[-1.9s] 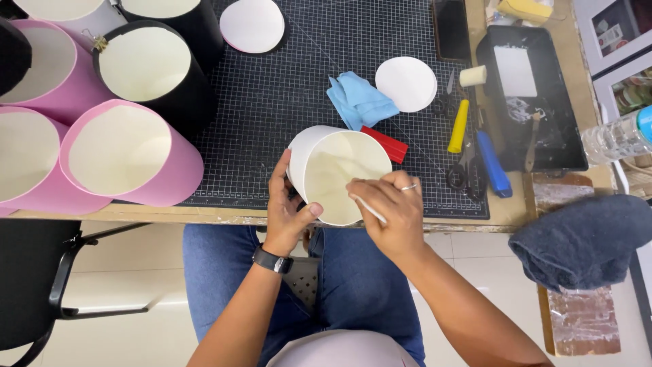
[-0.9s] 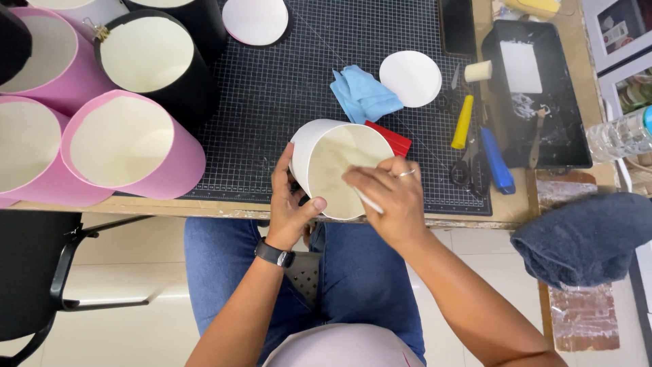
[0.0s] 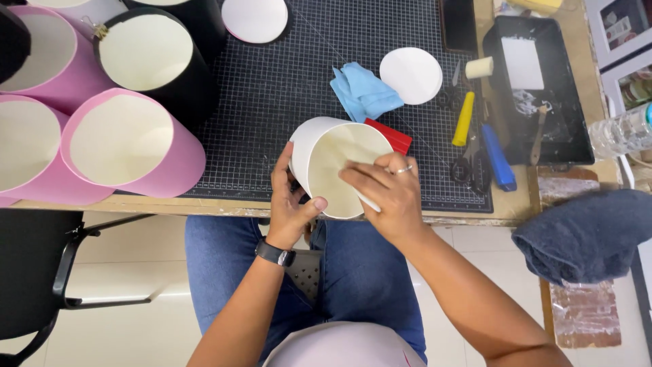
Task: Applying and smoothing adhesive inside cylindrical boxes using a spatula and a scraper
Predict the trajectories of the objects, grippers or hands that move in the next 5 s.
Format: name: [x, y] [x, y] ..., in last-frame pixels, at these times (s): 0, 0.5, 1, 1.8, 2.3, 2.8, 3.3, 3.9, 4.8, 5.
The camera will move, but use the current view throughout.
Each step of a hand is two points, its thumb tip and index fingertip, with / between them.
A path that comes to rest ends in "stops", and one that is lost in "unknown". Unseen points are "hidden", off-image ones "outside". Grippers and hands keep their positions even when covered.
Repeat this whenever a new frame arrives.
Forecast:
flat white spatula: [362, 194] [356, 197] [360, 198] [347, 200] [342, 204] [350, 201] [339, 209] [348, 213] [362, 195] [344, 211]
right hand: [355, 178]/[340, 176] [352, 181]/[335, 177] [356, 180]/[334, 176] [341, 187]/[325, 179] [342, 196]/[322, 190] [342, 186]/[326, 179] [334, 207]/[323, 202] [348, 204]/[329, 204] [352, 185]/[335, 181] [340, 205]/[328, 198]

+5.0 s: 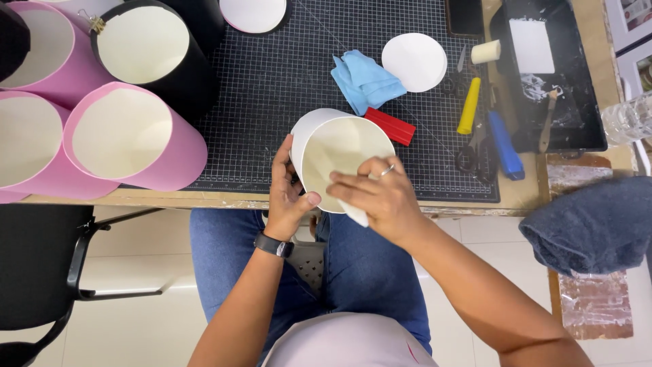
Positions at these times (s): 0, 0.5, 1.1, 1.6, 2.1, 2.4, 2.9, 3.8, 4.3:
flat white spatula: [343, 202] [353, 194] [339, 206] [352, 187] [334, 206] [360, 187] [368, 183] [368, 174] [376, 179]
left hand: [321, 198]/[289, 137] [324, 202]/[290, 138] [322, 201]/[288, 140] [324, 200]/[290, 139] [322, 197]/[286, 138] [325, 198]/[288, 140] [324, 199]/[289, 140] [326, 203]/[289, 141] [329, 209]/[290, 142]
right hand: [340, 195]/[327, 189] [351, 182]/[332, 177] [333, 190]/[319, 190] [348, 169]/[332, 166] [327, 190]/[312, 189] [356, 169]/[340, 166] [370, 170]/[349, 169] [366, 169]/[356, 168] [374, 175]/[364, 176]

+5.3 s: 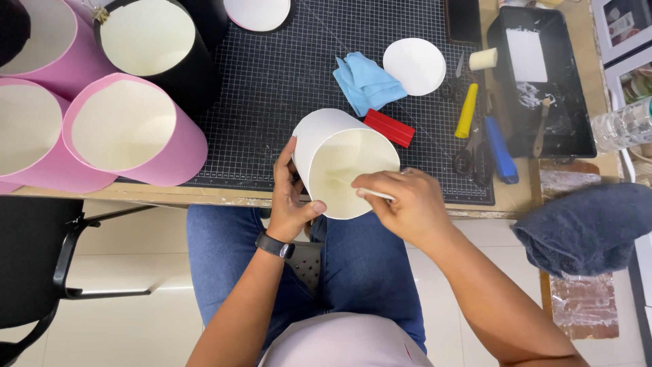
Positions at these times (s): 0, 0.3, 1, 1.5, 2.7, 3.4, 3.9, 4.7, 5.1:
flat white spatula: [365, 191] [371, 190] [347, 210] [353, 210] [354, 197] [342, 215] [350, 205] [373, 189] [374, 189]
left hand: [329, 211]/[293, 139] [324, 206]/[296, 139] [318, 200]/[294, 134] [316, 198]/[294, 135] [325, 203]/[295, 138] [317, 199]/[290, 136] [323, 201]/[293, 136] [329, 200]/[295, 137] [331, 201]/[296, 138]
right hand: [368, 190]/[352, 186] [367, 183]/[352, 179] [341, 207]/[331, 207] [353, 199]/[339, 206] [350, 177]/[336, 173] [336, 203]/[323, 202] [351, 194]/[330, 193] [369, 172]/[352, 165] [373, 185]/[365, 186]

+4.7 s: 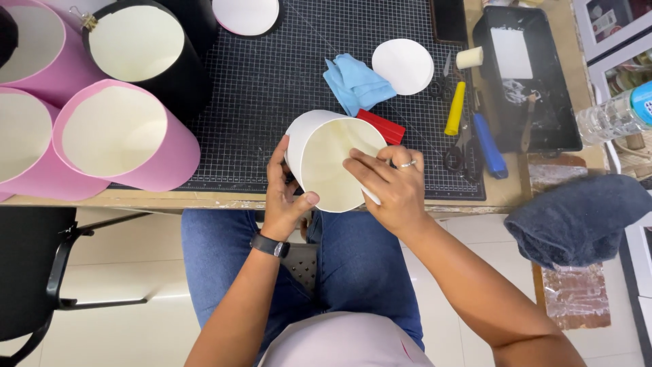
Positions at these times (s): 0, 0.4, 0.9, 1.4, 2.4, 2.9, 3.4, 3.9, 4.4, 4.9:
flat white spatula: [364, 186] [365, 186] [364, 200] [369, 181] [373, 198] [379, 181] [391, 164] [388, 185] [385, 184] [379, 193]
left hand: [321, 199]/[286, 138] [323, 199]/[287, 138] [326, 204]/[287, 140] [327, 202]/[288, 140] [333, 210]/[298, 140] [324, 200]/[299, 132] [328, 191]/[303, 129] [336, 197]/[302, 132] stops
right hand: [359, 170]/[343, 163] [364, 182]/[357, 183] [361, 195]/[355, 196] [371, 180]/[358, 177] [369, 195]/[361, 197] [382, 182]/[369, 180] [392, 164]/[382, 163] [384, 183]/[375, 179] [379, 178]/[372, 178] [373, 196]/[368, 190]

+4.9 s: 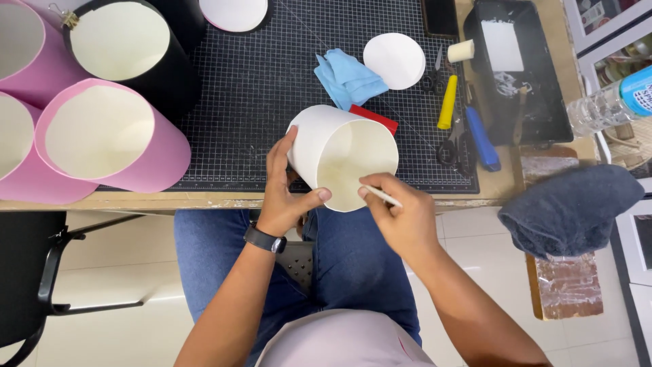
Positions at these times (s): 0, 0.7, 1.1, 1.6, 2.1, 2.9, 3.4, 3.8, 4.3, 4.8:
white cylindrical box: [342, 157] [331, 157] [330, 159] [330, 156] [309, 133] [346, 153] [296, 47] [247, 71] outside outside
flat white spatula: [373, 190] [348, 188] [349, 192] [356, 199] [505, 133] [460, 131] [435, 152] [419, 157] [411, 154] [412, 155]
left hand: [331, 197]/[294, 131] [312, 193]/[285, 130] [310, 195]/[284, 130] [306, 189]/[282, 128] [268, 180]/[240, 115] [287, 204]/[277, 114] [225, 64]/[284, 30] [280, 35]/[336, 15] outside outside
right hand: [367, 192]/[361, 187] [343, 174]/[327, 170] [341, 183]/[330, 184] [362, 189]/[346, 199] [532, 154]/[546, 145] [476, 142]/[484, 138] [450, 155]/[452, 149] [432, 158]/[432, 153] [420, 158]/[427, 151] [421, 158]/[433, 153]

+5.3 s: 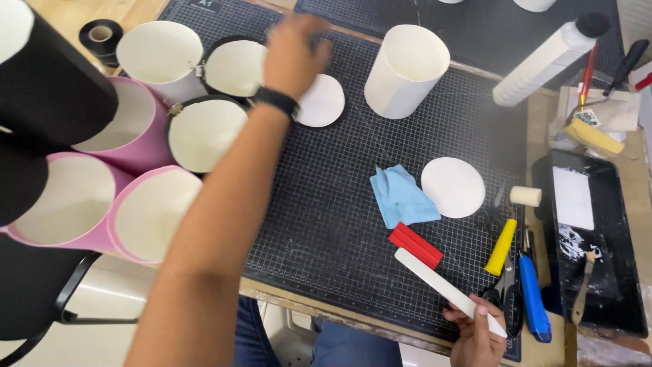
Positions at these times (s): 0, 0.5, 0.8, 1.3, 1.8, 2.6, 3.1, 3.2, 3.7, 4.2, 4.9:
flat white spatula: [449, 292] [455, 283] [457, 288] [440, 277] [433, 303] [412, 311] [409, 293] [427, 301] [408, 285] [431, 278] [434, 256]
white cylindrical box: [163, 61] [172, 60] [179, 26] [342, 233] [367, 279] [361, 289] stops
left hand: [323, 43]/[328, 28] [165, 84]/[184, 83] [152, 25]/[152, 14] [340, 304]/[357, 295] [394, 335]/[397, 290] [397, 346]/[393, 261] [401, 350]/[393, 262] [402, 349]/[394, 261] [401, 348]/[393, 263] [401, 347]/[392, 252] [399, 350]/[370, 250]
right hand: [481, 305]/[473, 299] [476, 300]/[481, 298] [477, 305]/[487, 310] [452, 310]/[468, 304] [438, 326]/[443, 319] [413, 350]/[425, 315] [412, 338]/[417, 307] [420, 335]/[432, 305] [407, 333]/[415, 303] [431, 322]/[440, 291] [444, 302]/[441, 272]

